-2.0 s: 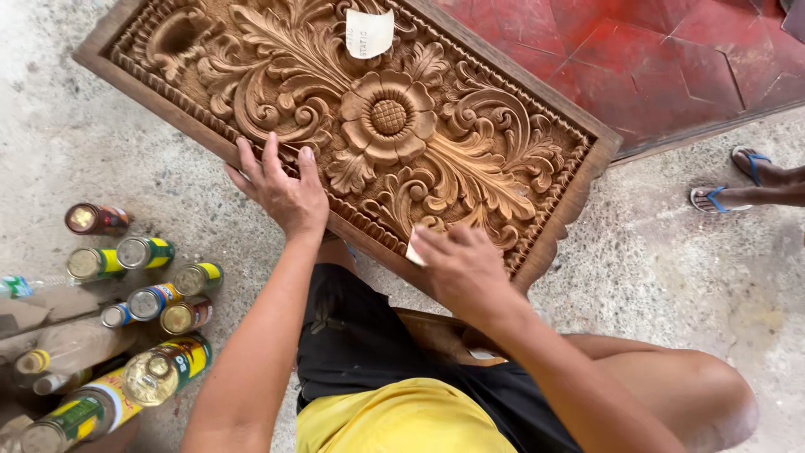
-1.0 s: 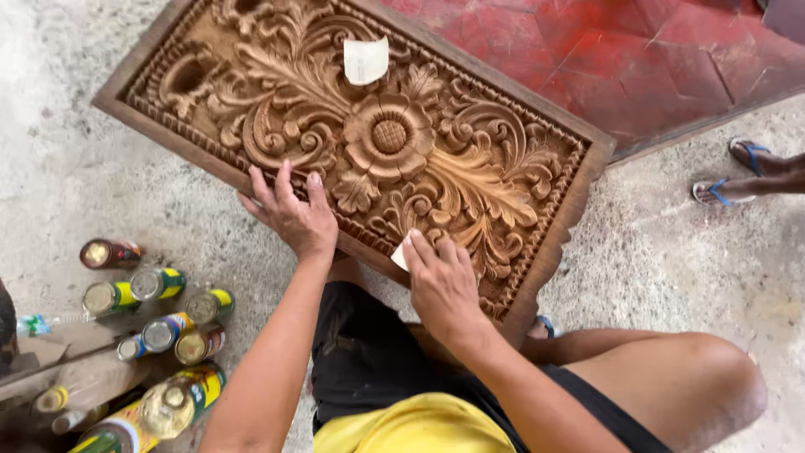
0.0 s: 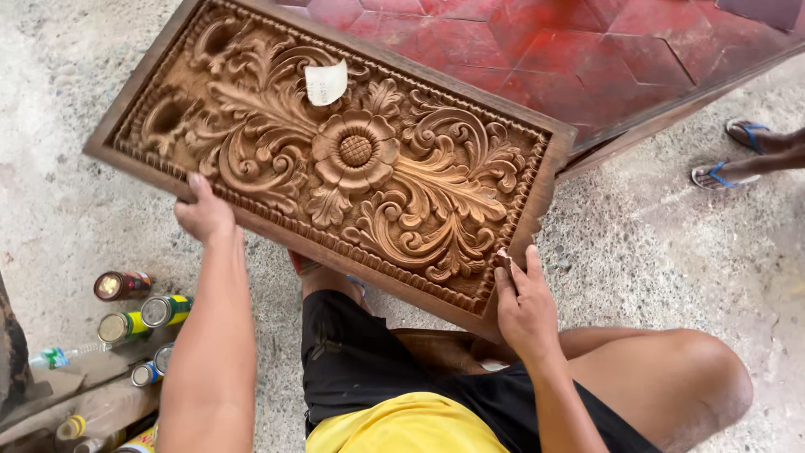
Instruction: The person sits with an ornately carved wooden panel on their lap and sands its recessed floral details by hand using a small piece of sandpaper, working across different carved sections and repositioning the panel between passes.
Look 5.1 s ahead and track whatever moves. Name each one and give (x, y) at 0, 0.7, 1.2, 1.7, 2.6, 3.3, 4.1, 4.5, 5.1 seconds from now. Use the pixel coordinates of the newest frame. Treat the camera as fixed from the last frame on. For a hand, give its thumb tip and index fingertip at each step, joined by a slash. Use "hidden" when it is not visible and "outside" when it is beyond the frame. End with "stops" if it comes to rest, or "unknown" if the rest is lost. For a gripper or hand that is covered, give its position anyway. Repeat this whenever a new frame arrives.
carved wooden panel: (333, 143) (365, 190) stops
folded piece of sandpaper: (502, 259) (447, 270) (440, 268) (443, 272) (428, 256) (439, 265) (477, 275) (441, 271) (454, 277)
left hand: (189, 164)/(196, 182) (389, 331)/(382, 276) (397, 320)/(402, 259) (399, 318)/(403, 255) (401, 319)/(402, 256) (398, 320)/(406, 256) (396, 321)/(404, 258) stops
right hand: (500, 271)/(506, 254) (465, 294)/(453, 266) (464, 288)/(452, 258) (462, 285)/(450, 255) (450, 270)/(442, 239) (451, 277)/(447, 247) (483, 293)/(471, 266) (458, 291)/(449, 263) (469, 292)/(452, 263)

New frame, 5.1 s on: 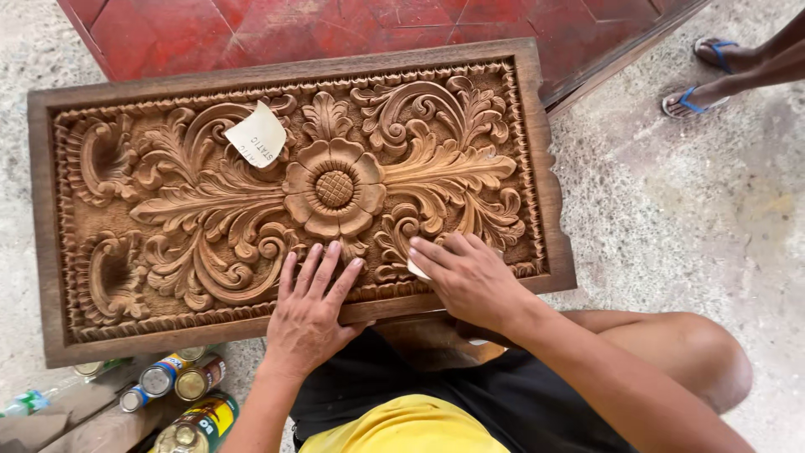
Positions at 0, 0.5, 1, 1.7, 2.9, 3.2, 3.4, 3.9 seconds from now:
carved wooden panel: (304, 193) (303, 194) (302, 192) (305, 187) (309, 176) (309, 176) (309, 176) (299, 174)
folded piece of sandpaper: (416, 268) (407, 264) (409, 281) (404, 217) (412, 287) (377, 297) (402, 251) (427, 248)
left hand: (364, 324)/(356, 260) (369, 323)/(359, 259) (367, 322)/(360, 257) (372, 315)/(364, 254) (404, 292)/(398, 269) (384, 279)/(390, 269) (409, 254)/(419, 239) (418, 245)/(436, 245)
right hand: (435, 280)/(413, 253) (421, 280)/(405, 253) (427, 287)/(411, 258) (422, 239)/(413, 214) (436, 294)/(421, 290) (413, 329)/(412, 336) (523, 221)/(522, 214) (528, 192)/(564, 170)

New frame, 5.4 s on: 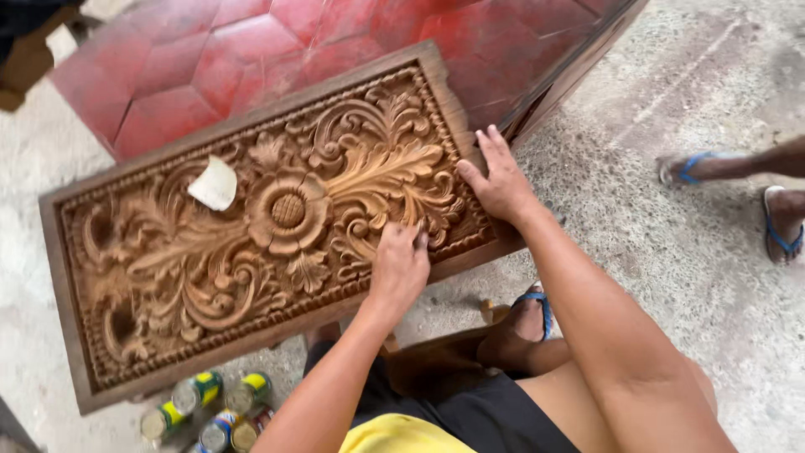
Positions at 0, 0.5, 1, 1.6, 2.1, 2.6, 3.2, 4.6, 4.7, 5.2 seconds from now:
folded piece of sandpaper: (420, 234) (431, 259) (428, 238) (413, 275) (416, 259) (400, 279) (390, 275) (397, 279) (403, 273) (409, 264)
left hand: (420, 246)/(419, 243) (414, 268)/(417, 246) (413, 256)/(413, 234) (403, 274)/(400, 250) (406, 275)/(403, 246) (392, 279)/(392, 263) (391, 281)/(392, 269) (403, 276)/(401, 266) (403, 275)/(401, 263) (404, 268)/(403, 257)
right hand: (457, 163)/(481, 126) (459, 166)/(482, 135) (455, 167)/(478, 136) (450, 201)/(475, 172) (449, 198)/(476, 167) (451, 202)/(474, 172) (448, 204)/(474, 176) (453, 203)/(478, 172) stops

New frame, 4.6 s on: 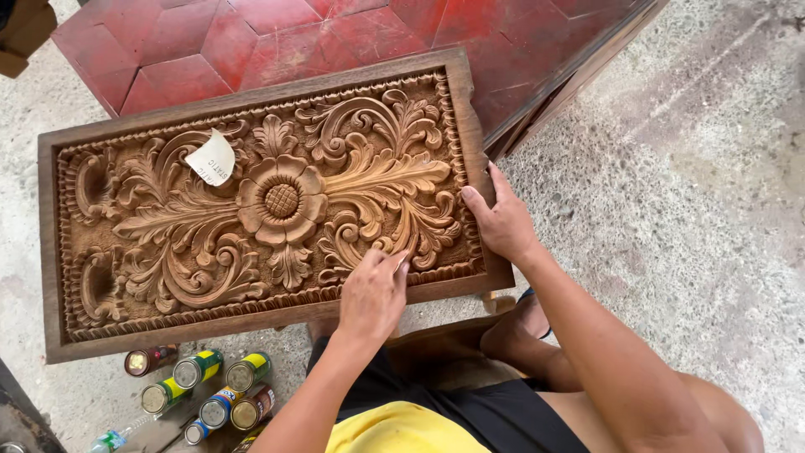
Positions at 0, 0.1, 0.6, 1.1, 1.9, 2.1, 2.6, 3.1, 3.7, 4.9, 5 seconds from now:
folded piece of sandpaper: (402, 266) (409, 260) (416, 251) (386, 274) (396, 269) (378, 211) (437, 266) (385, 280) (408, 279) (385, 277) (369, 273)
left hand: (409, 263)/(407, 253) (409, 262)/(408, 250) (412, 255)/(411, 244) (382, 280)/(390, 271) (376, 267)/(384, 265) (401, 233)/(393, 205) (259, 263)/(205, 240) (271, 268)/(224, 245) (268, 264)/(222, 242) (268, 266)/(228, 244) (266, 267)/(227, 246)
right hand: (464, 191)/(491, 161) (465, 191)/(490, 162) (466, 190)/(494, 163) (469, 189)/(497, 162) (467, 185)/(503, 148) (423, 256)/(424, 207) (451, 288)/(424, 260) (414, 284)/(385, 262) (424, 288)/(397, 263) (398, 284)/(369, 269) (395, 275)/(368, 258)

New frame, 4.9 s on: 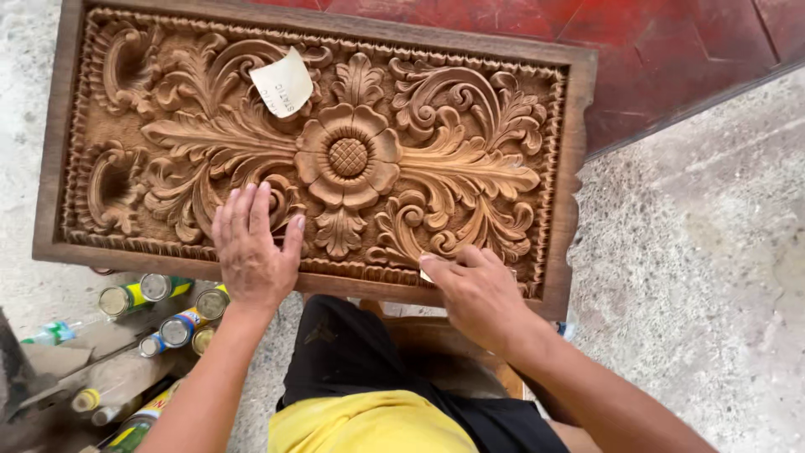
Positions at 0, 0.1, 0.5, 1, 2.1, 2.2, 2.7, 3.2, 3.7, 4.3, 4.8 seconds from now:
folded piece of sandpaper: (428, 271) (410, 259) (459, 264) (418, 277) (403, 233) (408, 247) (406, 240) (408, 249) (414, 251) (401, 256) (451, 255)
left hand: (301, 219)/(265, 182) (299, 219)/(263, 184) (299, 217)/(265, 184) (300, 216)/(267, 183) (309, 368)/(285, 316) (306, 399)/(288, 320) outside outside (253, 244)/(240, 224) (306, 229)/(272, 189) (303, 228)/(272, 191)
right hand: (439, 282)/(414, 257) (435, 270)/(414, 244) (473, 280)/(439, 252) (429, 281)/(410, 252) (426, 247)/(412, 227) (424, 249)/(411, 227) (429, 250)/(410, 223) (428, 260)/(414, 235) (442, 268)/(421, 246) (431, 274)/(413, 247) (465, 273)/(449, 244)

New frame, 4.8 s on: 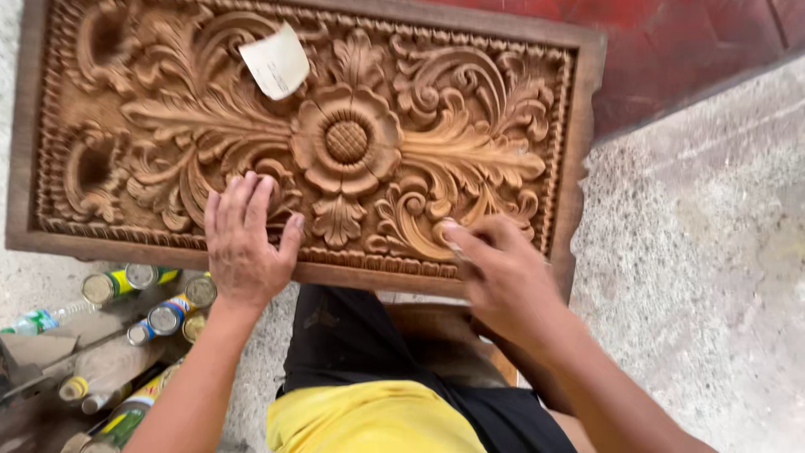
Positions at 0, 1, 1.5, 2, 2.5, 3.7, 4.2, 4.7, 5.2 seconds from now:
folded piece of sandpaper: (453, 245) (401, 244) (412, 255) (413, 248) (418, 244) (477, 209) (421, 241) (434, 249) (448, 258)
left hand: (298, 216)/(264, 178) (301, 224)/(273, 186) (302, 224)/(276, 185) (300, 217)/(273, 180) (298, 212)/(272, 175) (450, 220)/(436, 190) (404, 251)/(427, 238) (420, 260)/(429, 251) (427, 265)/(445, 258)
right hand: (468, 264)/(451, 234) (420, 263)/(414, 230) (427, 265)/(411, 237) (432, 254)/(411, 229) (435, 251)/(421, 230) (482, 196)/(464, 199) (564, 169)/(582, 159) (535, 186)/(575, 155) (541, 190)/(582, 160)

